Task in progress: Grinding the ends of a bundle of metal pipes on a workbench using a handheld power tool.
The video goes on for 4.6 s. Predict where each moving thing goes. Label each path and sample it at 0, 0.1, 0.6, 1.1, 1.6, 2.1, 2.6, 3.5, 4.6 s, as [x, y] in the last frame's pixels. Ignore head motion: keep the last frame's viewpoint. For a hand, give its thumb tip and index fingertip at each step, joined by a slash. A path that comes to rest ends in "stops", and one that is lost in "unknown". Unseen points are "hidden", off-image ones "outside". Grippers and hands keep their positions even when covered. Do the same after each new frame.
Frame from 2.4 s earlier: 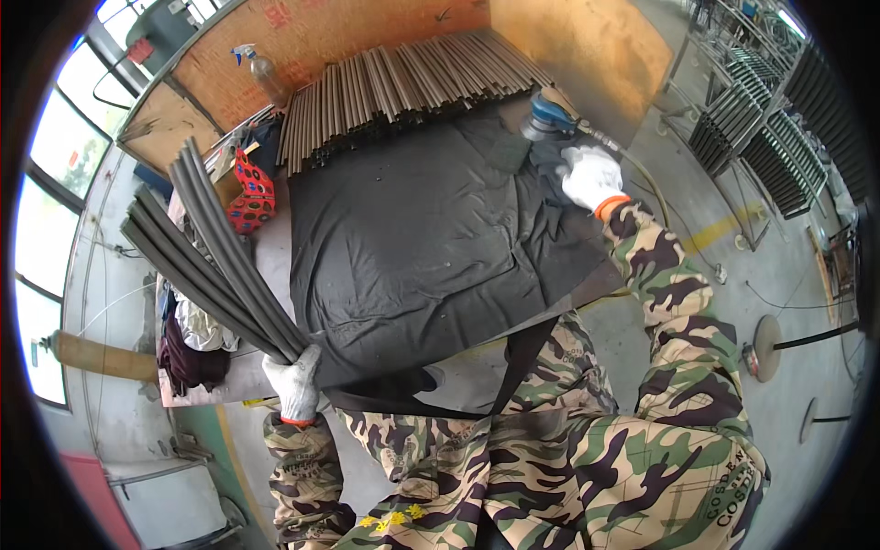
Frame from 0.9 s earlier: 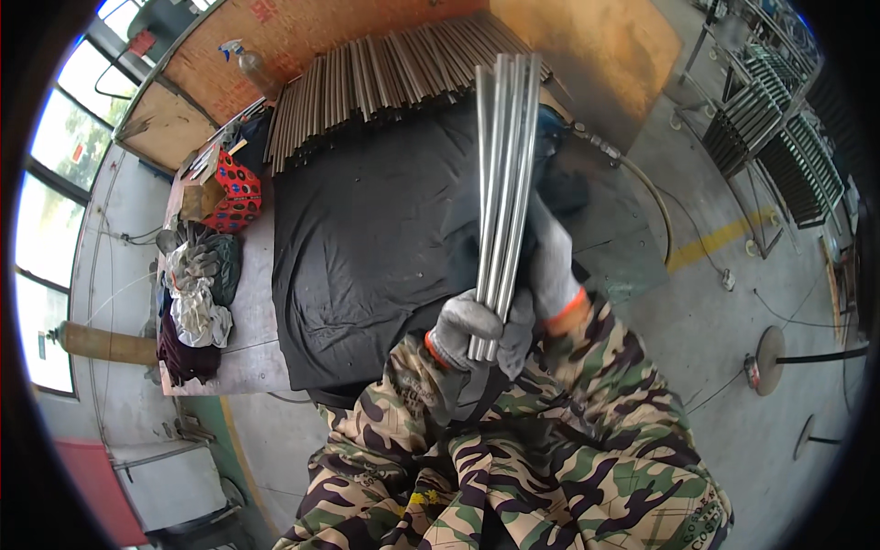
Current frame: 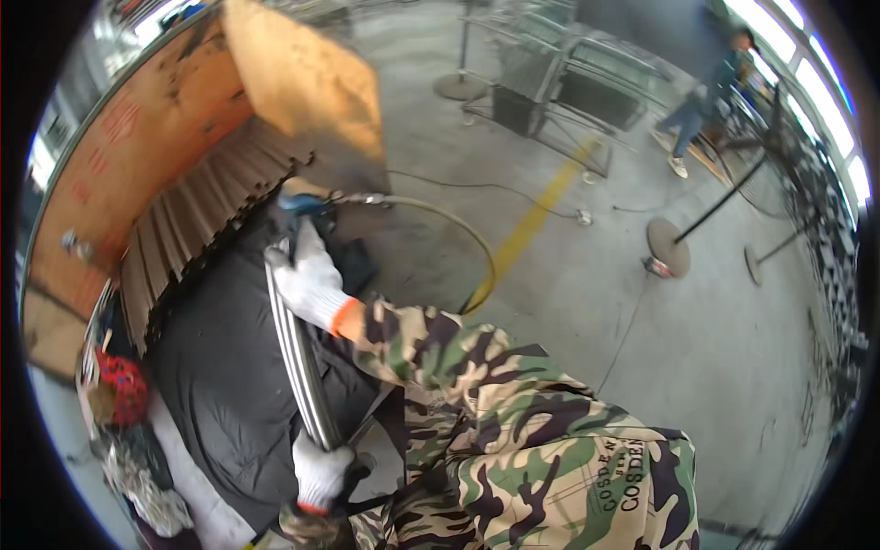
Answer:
bundle of shiny metal pipes: [297, 351] [308, 355] [243, 346] [203, 384] [189, 374] outside outside outside hidden
left hand: [348, 446]/[336, 430] [361, 459]/[356, 444] [344, 436]/[328, 425] [258, 373]/[241, 363] [290, 450]/[270, 427] outside [491, 538]/[490, 535] [488, 541]/[488, 536] outside
right hand: [271, 254]/[300, 220] [280, 221]/[297, 205] [230, 370]/[222, 304] [201, 431]/[183, 393] [176, 436]/[160, 404] outside [257, 506]/[250, 509] [230, 486]/[228, 474] [278, 539]/[253, 524]

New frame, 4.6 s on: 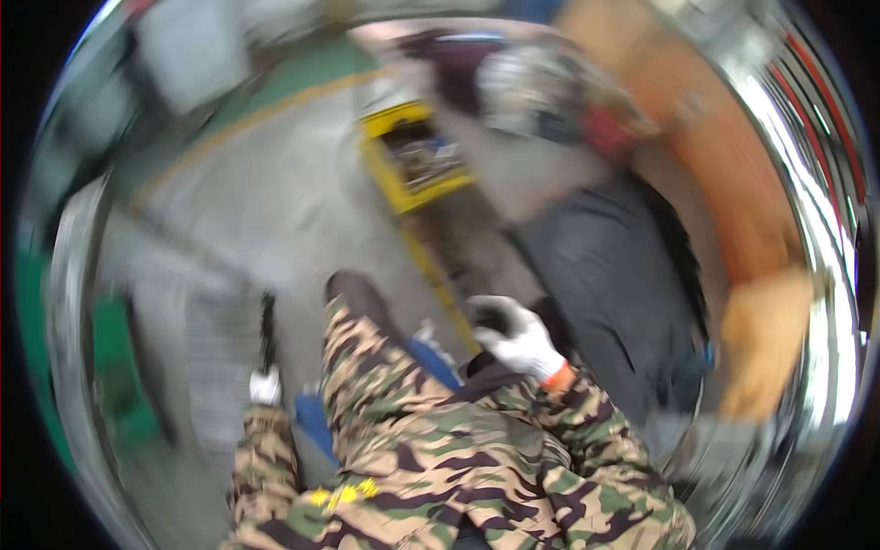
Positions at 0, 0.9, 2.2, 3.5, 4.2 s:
left hand: [274, 366]/[270, 371] [521, 245]/[540, 217] [504, 246]/[527, 217] [508, 245]/[528, 216] [512, 247]/[533, 220]
right hand: [477, 333]/[476, 303] [676, 311]/[679, 322] [669, 336]/[666, 343] [656, 349]/[656, 357] [675, 340]/[673, 346]

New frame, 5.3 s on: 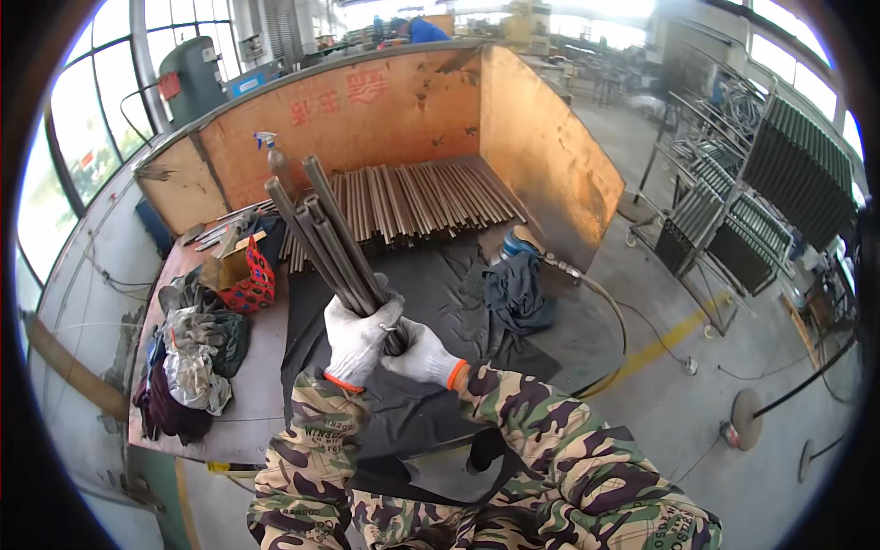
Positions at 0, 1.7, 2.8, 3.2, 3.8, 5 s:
bundle of dull metal pipes: [337, 254] [400, 353] [399, 357] [395, 345] [399, 354] [403, 354]
left hand: [396, 301]/[379, 281] [366, 377]/[335, 344] [370, 385]/[332, 345] [360, 351]/[321, 318] [369, 375]/[331, 335] [360, 401]/[330, 346]
right hand: [379, 358]/[378, 333] [456, 349]/[437, 304] [456, 350]/[445, 300] [440, 323]/[435, 280] [449, 338]/[443, 290] [477, 322]/[467, 291]

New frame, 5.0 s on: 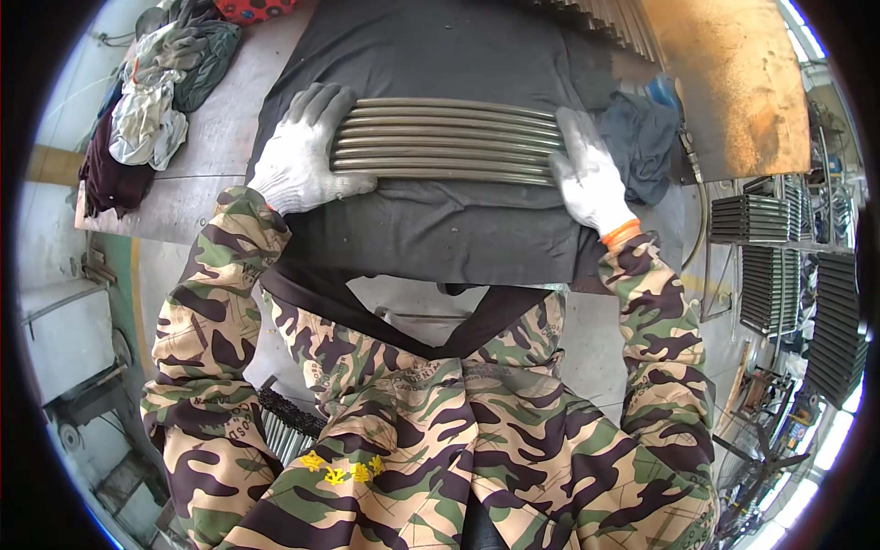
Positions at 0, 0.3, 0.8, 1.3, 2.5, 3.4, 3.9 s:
bundle of dull metal pipes: [447, 139] [439, 141] [436, 137] [455, 145] [423, 129] [412, 109] [410, 112]
blue pneumatic sander: [657, 94] [657, 94] [657, 94] [654, 93] [543, 139] [524, 109] [512, 114]
left hand: [357, 178]/[349, 90] [361, 178]/[344, 85] [368, 163]/[340, 86] [381, 186]/[350, 91] [426, 125]/[388, 74] [411, 111]/[377, 46] [415, 107]/[380, 54]
right hand: [558, 152]/[567, 109] [557, 154]/[573, 109] [502, 151]/[524, 99] [642, 92]/[667, 75] [546, 138]/[549, 96] [521, 102]/[530, 63] [510, 97]/[517, 62]

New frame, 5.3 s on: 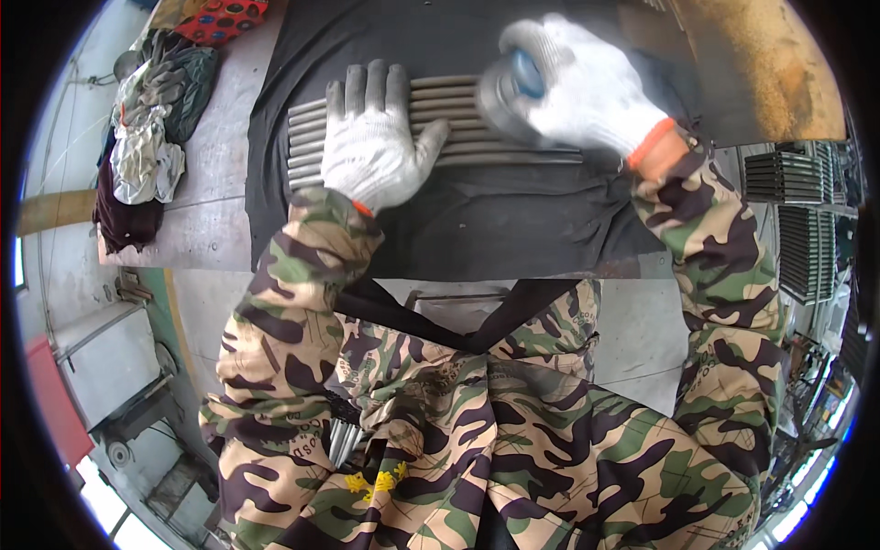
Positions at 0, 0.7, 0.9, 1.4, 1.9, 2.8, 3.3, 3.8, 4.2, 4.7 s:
bundle of dull metal pipes: [433, 122] [424, 107] [424, 110] [433, 123] [436, 134] [432, 129] [436, 112] [423, 107] [427, 113] [430, 119]
blue pneumatic sander: [514, 88] [519, 84] [522, 75] [524, 68] [520, 74] [528, 80] [535, 79] [496, 99] [507, 93] [526, 78]
left hand: [437, 120]/[394, 64] [438, 81]/[396, 39] [441, 84]/[396, 42] [460, 116]/[415, 61] [443, 123]/[404, 70] [423, 120]/[388, 69] [428, 103]/[399, 52] [429, 78]/[406, 52] [442, 95]/[418, 54] [447, 102]/[408, 58]
right hand: [518, 81]/[512, 36] [513, 76]/[513, 38] [515, 73]/[517, 34] [526, 66]/[526, 29] [515, 72]/[514, 31] [527, 68]/[522, 31] [535, 79]/[526, 46] [501, 91]/[497, 57] [508, 92]/[503, 54] [519, 78]/[517, 36]

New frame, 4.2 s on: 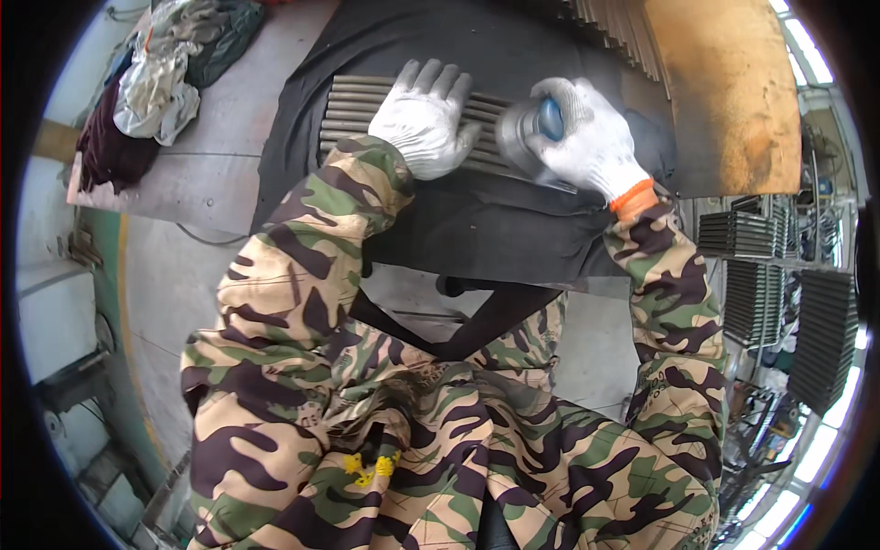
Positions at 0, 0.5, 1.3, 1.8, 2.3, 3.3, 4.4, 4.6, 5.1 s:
bundle of dull metal pipes: [451, 128] [454, 134] [455, 144] [449, 144] [450, 143] [443, 154] [465, 144] [456, 135] [462, 143]
blue pneumatic sander: [533, 129] [551, 120] [546, 127] [546, 138] [547, 139] [521, 129] [545, 113] [527, 129] [550, 143]
left hand: [470, 115]/[459, 71] [474, 123]/[450, 72] [469, 137]/[448, 82] [459, 135]/[438, 81] [454, 121]/[435, 73] [433, 133]/[416, 82] [455, 122]/[439, 71] [453, 101]/[431, 57] [467, 146]/[462, 85]
right hand: [534, 129]/[539, 95] [546, 119]/[554, 83] [543, 124]/[548, 86] [552, 135]/[557, 104] [554, 133]/[553, 100] [520, 123]/[520, 101] [548, 109]/[548, 89] [535, 125]/[537, 95] [553, 138]/[555, 108]

